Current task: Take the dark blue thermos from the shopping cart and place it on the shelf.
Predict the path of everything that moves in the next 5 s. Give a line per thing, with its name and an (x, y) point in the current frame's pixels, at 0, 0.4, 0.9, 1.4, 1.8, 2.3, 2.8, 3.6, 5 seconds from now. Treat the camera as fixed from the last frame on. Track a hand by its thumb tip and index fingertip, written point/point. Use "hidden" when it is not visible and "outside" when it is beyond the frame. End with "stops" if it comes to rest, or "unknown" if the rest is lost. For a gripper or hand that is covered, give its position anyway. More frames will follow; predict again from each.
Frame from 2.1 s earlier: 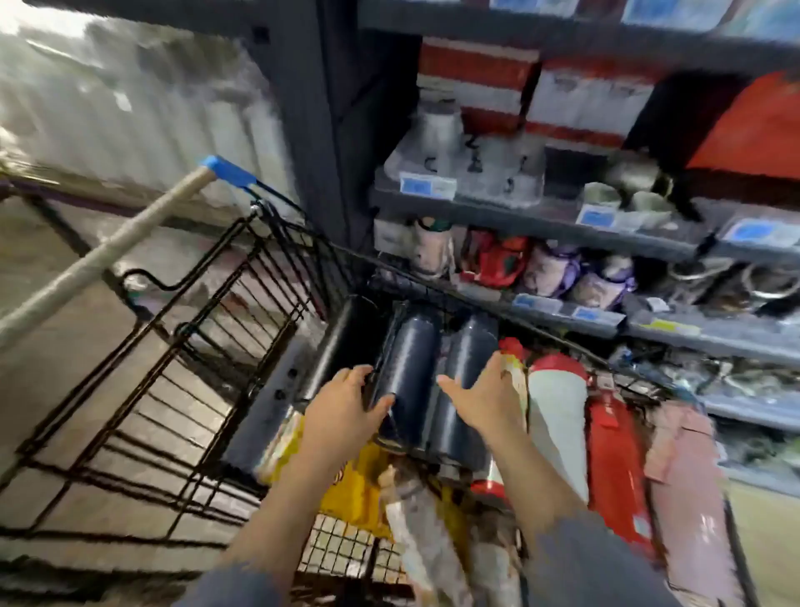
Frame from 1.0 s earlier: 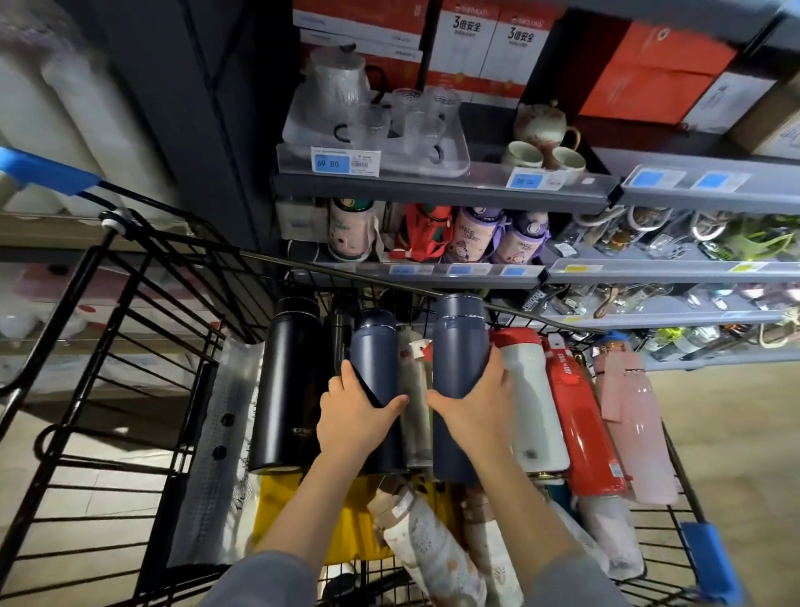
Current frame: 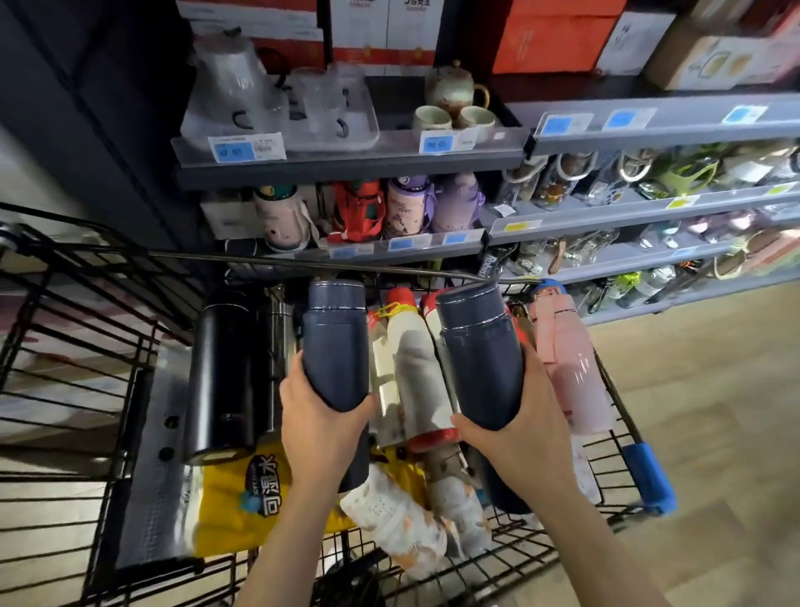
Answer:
dark blue thermos: (489, 398) (760, 450) outside outside outside outside outside outside outside
dark blue thermos: (336, 382) (578, 421) outside outside outside outside outside outside outside
left hand: (376, 394)/(308, 350) (615, 429)/(527, 368) outside outside outside outside outside outside outside
right hand: (451, 422)/(512, 339) (704, 475)/(757, 391) outside outside outside outside outside outside outside

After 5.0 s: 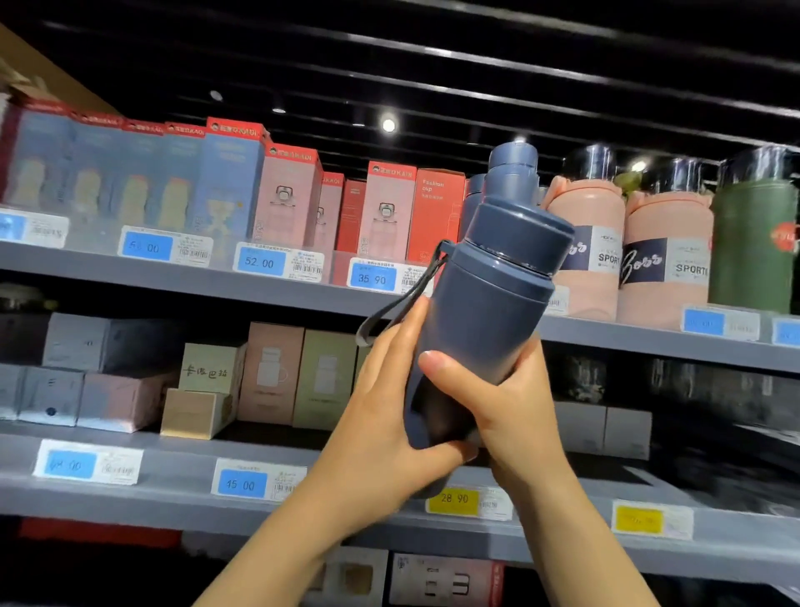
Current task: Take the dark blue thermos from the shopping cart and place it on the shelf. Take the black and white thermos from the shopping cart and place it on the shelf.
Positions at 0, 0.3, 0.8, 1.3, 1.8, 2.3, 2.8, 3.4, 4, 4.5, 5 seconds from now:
dark blue thermos: (475, 340) (499, 202) (462, 149) (428, 206) (426, 208) (414, 207) (372, 199) hidden hidden hidden hidden
left hand: (479, 444)/(434, 290) (329, 472)/(322, 435) (314, 484)/(302, 478) (317, 484)/(305, 477) (318, 486)/(306, 475) (314, 488)/(307, 474) (259, 559)/(266, 508) unknown
right hand: (420, 371)/(465, 304) (452, 204)/(482, 195) (424, 136)/(486, 147) (396, 212)/(457, 203) (392, 239)/(456, 214) (396, 240)/(462, 194) (324, 521)/(343, 471) unknown

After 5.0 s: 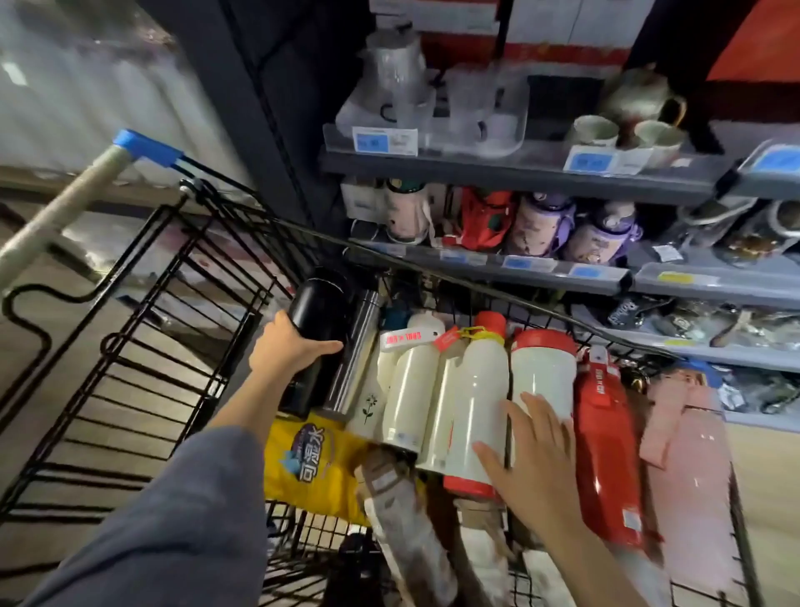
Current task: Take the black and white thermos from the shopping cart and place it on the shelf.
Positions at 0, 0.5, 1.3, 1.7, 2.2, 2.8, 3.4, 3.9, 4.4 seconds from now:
black thermos with strap: (309, 340) (316, 342) (288, 439) (302, 441) (303, 443) (309, 443) (314, 446) stops
white bottle with red cap and yellow loop: (478, 404) (478, 404) (478, 404) (478, 404) (478, 404) (460, 413) (452, 421) (440, 420) (458, 448)
left hand: (345, 343)/(280, 312) (335, 344)/(287, 324) (306, 454)/(256, 394) (319, 461)/(275, 399) (318, 466)/(269, 398) (320, 460)/(274, 400) (322, 462)/(277, 401) (321, 463)/(281, 405) (328, 472)/(284, 405)
right hand: (479, 441)/(502, 408) (469, 427)/(503, 400) (445, 403)/(516, 380) (443, 407)/(514, 380) (444, 421)/(507, 390) (431, 430)/(494, 391) (423, 450)/(490, 405) (413, 432)/(478, 391) (413, 462)/(496, 421)

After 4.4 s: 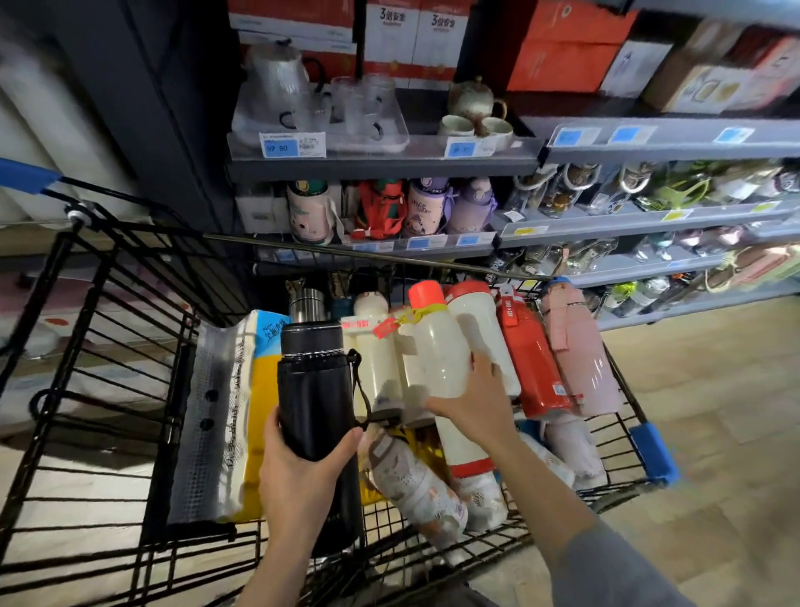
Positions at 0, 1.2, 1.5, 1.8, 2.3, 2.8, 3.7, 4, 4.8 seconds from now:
black thermos with strap: (319, 436) outside outside outside outside outside outside outside outside
white bottle with red cap and yellow loop: (449, 378) outside outside outside outside outside outside outside outside
left hand: (362, 431)/(289, 397) outside outside outside outside outside outside outside outside
right hand: (420, 402)/(467, 349) outside outside outside outside outside outside outside outside

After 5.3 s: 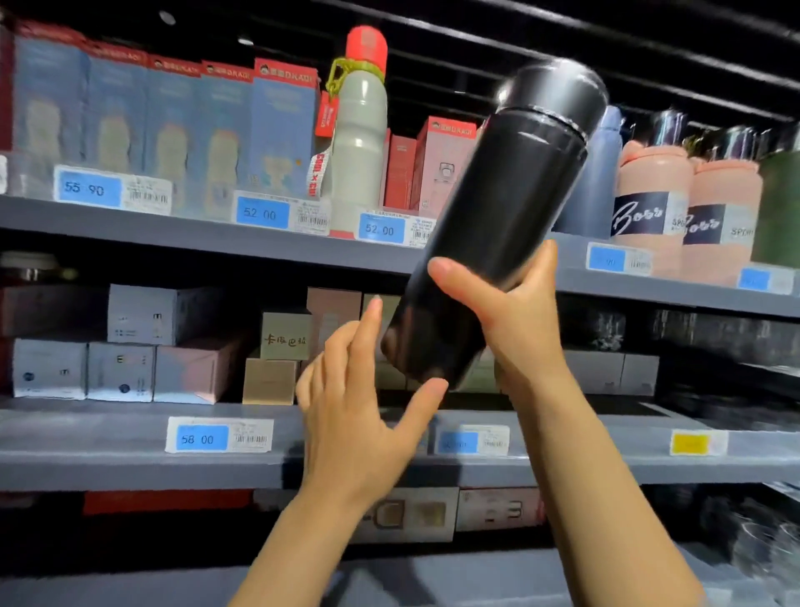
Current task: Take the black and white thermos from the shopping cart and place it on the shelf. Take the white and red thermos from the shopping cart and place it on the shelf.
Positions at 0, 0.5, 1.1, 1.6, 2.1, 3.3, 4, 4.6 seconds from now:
black thermos with strap: (492, 228) (498, 100) (433, 143) (449, 148) stops
left hand: (436, 381)/(379, 297) (311, 408)/(295, 405) (311, 411)/(295, 411) (311, 411)/(294, 405) (319, 410)/(300, 400) unknown
right hand: (432, 268)/(498, 221) (452, 72)/(498, 116) (405, 181)/(455, 153) (418, 183)/(474, 168) (438, 288)/(453, 239) unknown

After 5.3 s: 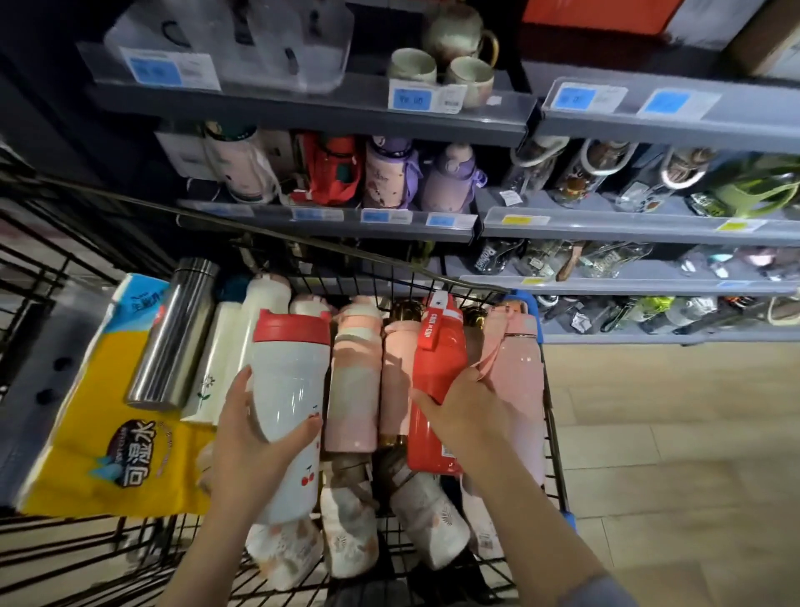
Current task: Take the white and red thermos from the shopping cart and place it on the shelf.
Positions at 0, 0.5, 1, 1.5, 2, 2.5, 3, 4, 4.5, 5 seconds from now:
white cherry-print tumbler with red lid: (289, 415) (272, 450) (268, 477) (513, 480) outside outside outside outside outside outside
red sports bottle: (438, 382) (436, 383) (432, 387) (656, 393) outside outside hidden hidden hidden hidden
left hand: (323, 422)/(259, 364) (303, 459)/(253, 415) (312, 478)/(243, 428) (584, 486)/(456, 405) outside outside outside outside outside outside
right hand: (413, 383)/(466, 373) (396, 398)/(477, 356) (391, 416)/(446, 367) (650, 462)/(654, 379) outside outside unknown

